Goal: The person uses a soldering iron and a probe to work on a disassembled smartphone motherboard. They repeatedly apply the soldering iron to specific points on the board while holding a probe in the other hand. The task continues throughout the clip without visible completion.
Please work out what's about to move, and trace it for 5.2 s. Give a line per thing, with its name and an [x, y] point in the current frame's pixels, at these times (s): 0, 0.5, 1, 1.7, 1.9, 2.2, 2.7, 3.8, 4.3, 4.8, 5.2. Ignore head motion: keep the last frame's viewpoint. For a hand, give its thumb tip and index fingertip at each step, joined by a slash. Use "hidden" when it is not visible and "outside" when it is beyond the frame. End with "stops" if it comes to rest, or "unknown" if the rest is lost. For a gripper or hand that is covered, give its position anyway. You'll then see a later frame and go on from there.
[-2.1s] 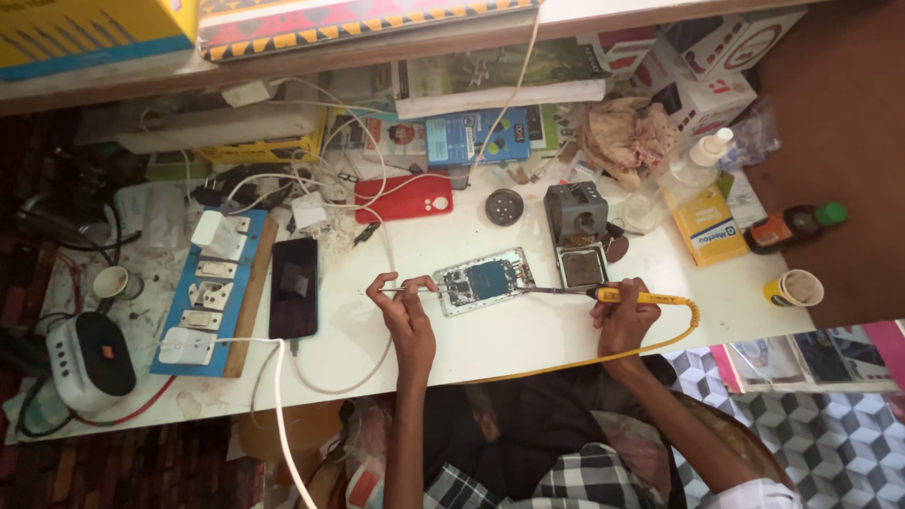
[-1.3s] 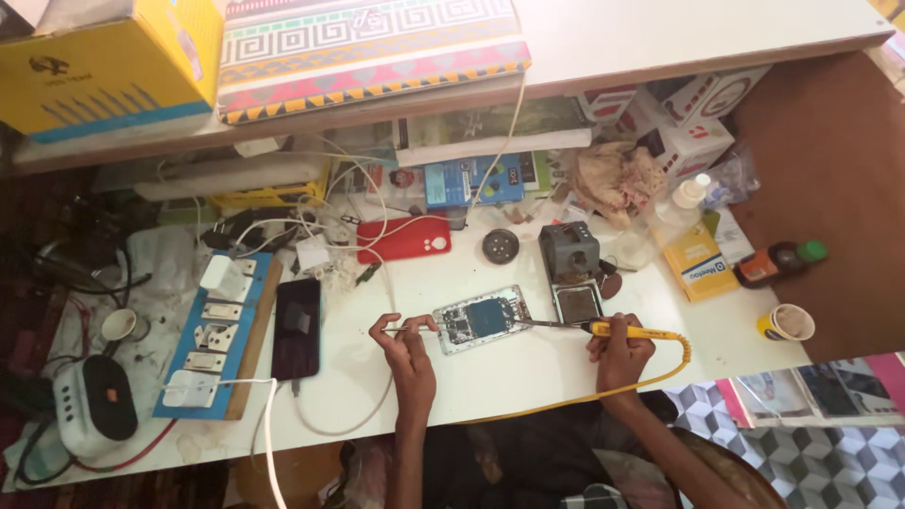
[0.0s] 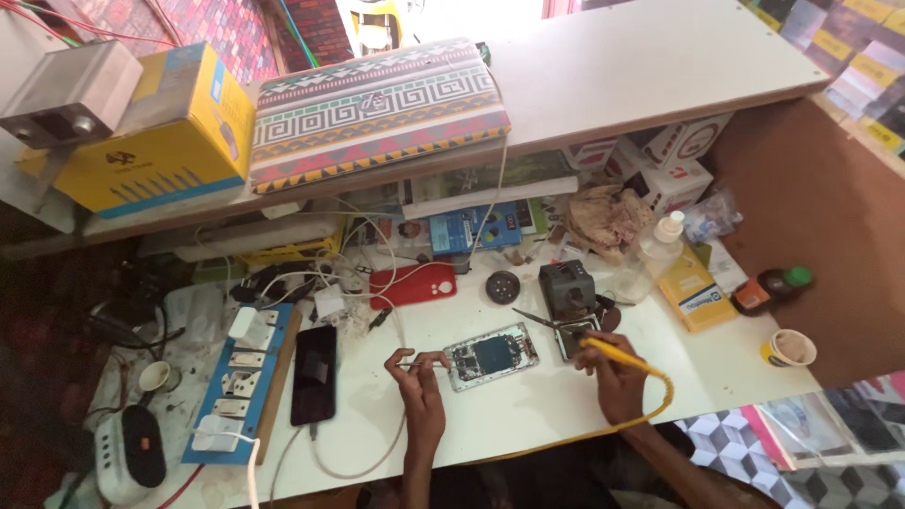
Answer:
left hand: [425, 360]/[417, 353] [427, 358]/[417, 349] [431, 362]/[420, 354] [431, 362]/[419, 357] [430, 363]/[419, 359] [429, 363]/[417, 358] [425, 359]/[416, 349] [430, 361]/[420, 352] [430, 355]/[413, 337] [429, 347]/[404, 326] [430, 350]/[409, 327]
right hand: [591, 348]/[591, 336] [611, 342]/[596, 349] [611, 338]/[596, 348] [605, 336]/[591, 344] stops

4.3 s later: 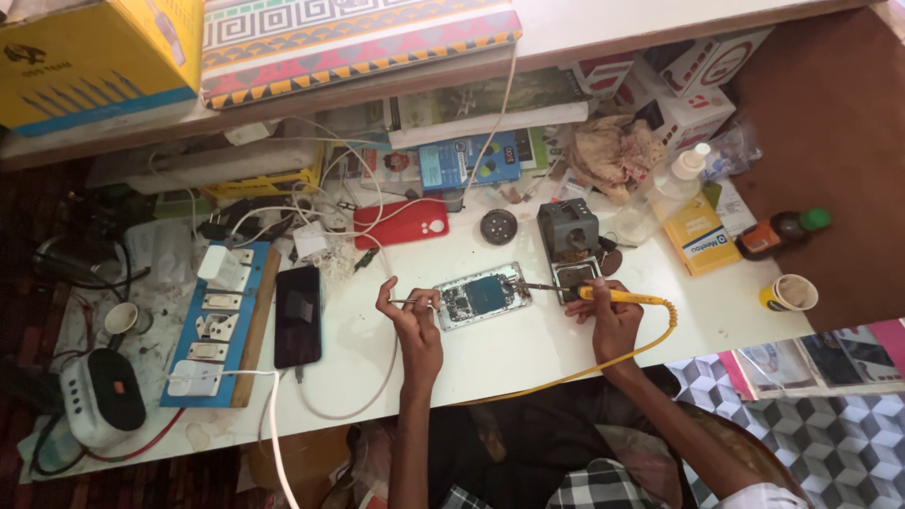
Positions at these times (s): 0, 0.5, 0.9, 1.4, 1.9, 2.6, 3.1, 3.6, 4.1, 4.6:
thin metal probe: [412, 300] [411, 294] [413, 294] [414, 305] [416, 307] [413, 307] [328, 316] hidden hidden hidden
left hand: [421, 298]/[402, 280] [420, 290]/[392, 267] [421, 293]/[397, 268] [427, 300]/[407, 283] [429, 301]/[413, 292] [426, 301]/[412, 293] [342, 300]/[319, 301] [327, 310]/[295, 327] [323, 305]/[285, 322] [326, 304]/[297, 322]

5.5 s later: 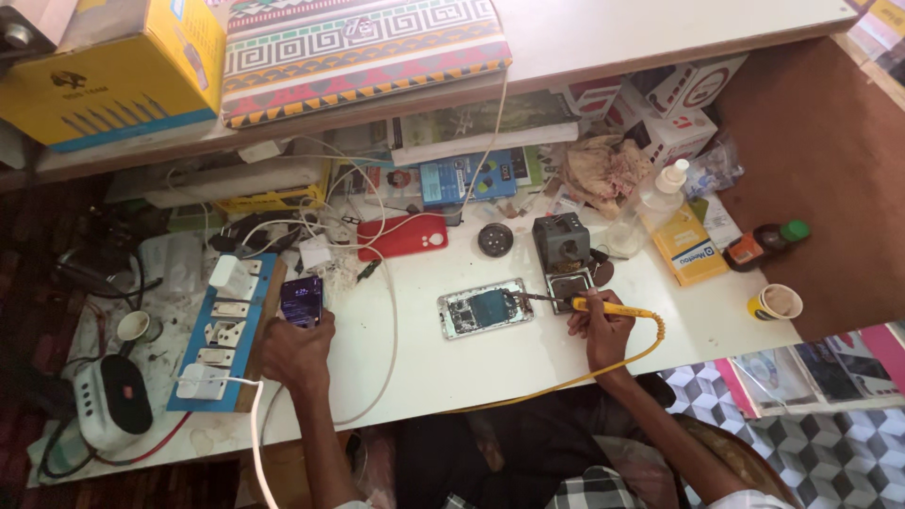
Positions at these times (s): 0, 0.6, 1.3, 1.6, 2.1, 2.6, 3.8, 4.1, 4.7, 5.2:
thin metal probe: hidden hidden [393, 315] [420, 309] [415, 313] stops
left hand: [325, 313]/[298, 333] [328, 316]/[296, 334] [389, 308]/[399, 294] [418, 301]/[423, 291] [412, 305]/[416, 287] [413, 308]/[421, 295] [413, 310]/[421, 302] [416, 312]/[424, 304] [422, 307]/[433, 308] [423, 312]/[429, 309]
right hand: [592, 290]/[579, 299] [594, 290]/[581, 298] [610, 294]/[587, 295] [615, 293]/[590, 296] [615, 295]/[591, 301] [613, 295]/[588, 303] [603, 294]/[588, 305] [604, 295]/[586, 306] [562, 315]/[570, 304] [594, 297]/[586, 294]

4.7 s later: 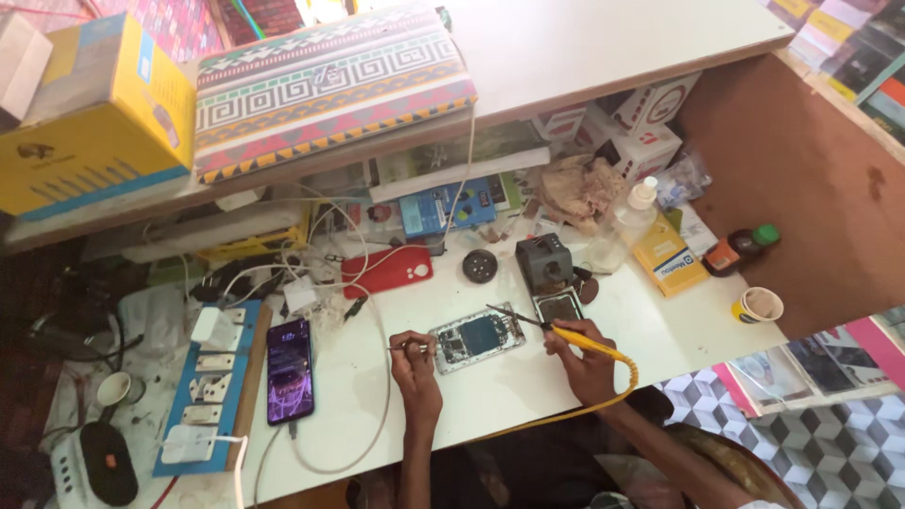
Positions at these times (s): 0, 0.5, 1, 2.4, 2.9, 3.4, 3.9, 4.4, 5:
right hand: [551, 337]/[558, 326] [580, 316]/[572, 314] [580, 313]/[573, 324] [581, 312]/[577, 327] [575, 316]/[570, 328] [579, 313]/[574, 328] [580, 316]/[575, 327] [582, 314]/[578, 328] [570, 324]/[565, 321]

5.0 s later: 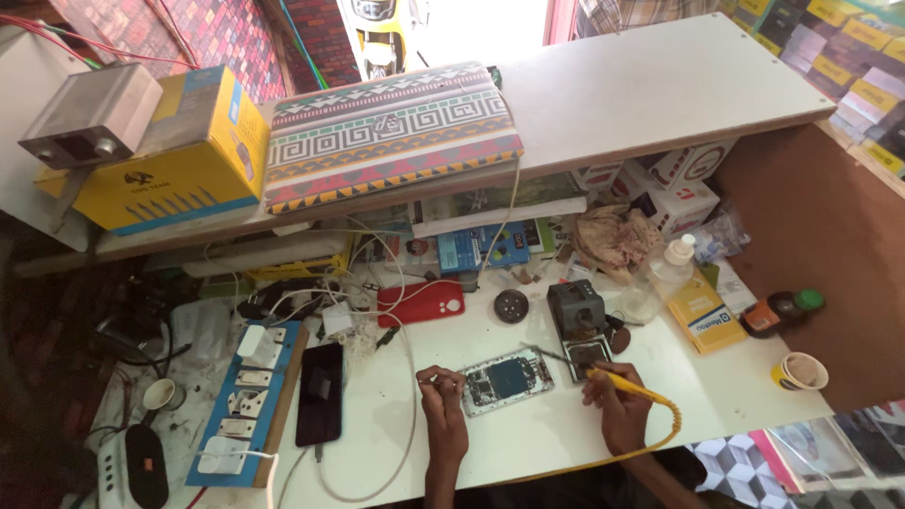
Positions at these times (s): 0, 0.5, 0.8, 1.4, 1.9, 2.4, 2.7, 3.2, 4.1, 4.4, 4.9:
left hand: [448, 378]/[451, 380] [443, 376]/[448, 379] [441, 382]/[449, 387] [444, 382]/[449, 377] [441, 379]/[448, 379] [438, 380]/[444, 378] [438, 380]/[443, 377] [432, 379]/[431, 367] [444, 370]/[451, 364] [442, 369]/[450, 363] [441, 373]/[451, 370]
right hand: [602, 372]/[597, 369] [626, 364]/[615, 370] [626, 363]/[612, 375] [622, 362]/[607, 365] [622, 364]/[607, 364] [619, 364]/[605, 366] [623, 362]/[609, 375] [620, 365]/[610, 377] [610, 369]/[606, 362] [607, 369]/[597, 375] [621, 367]/[610, 383]

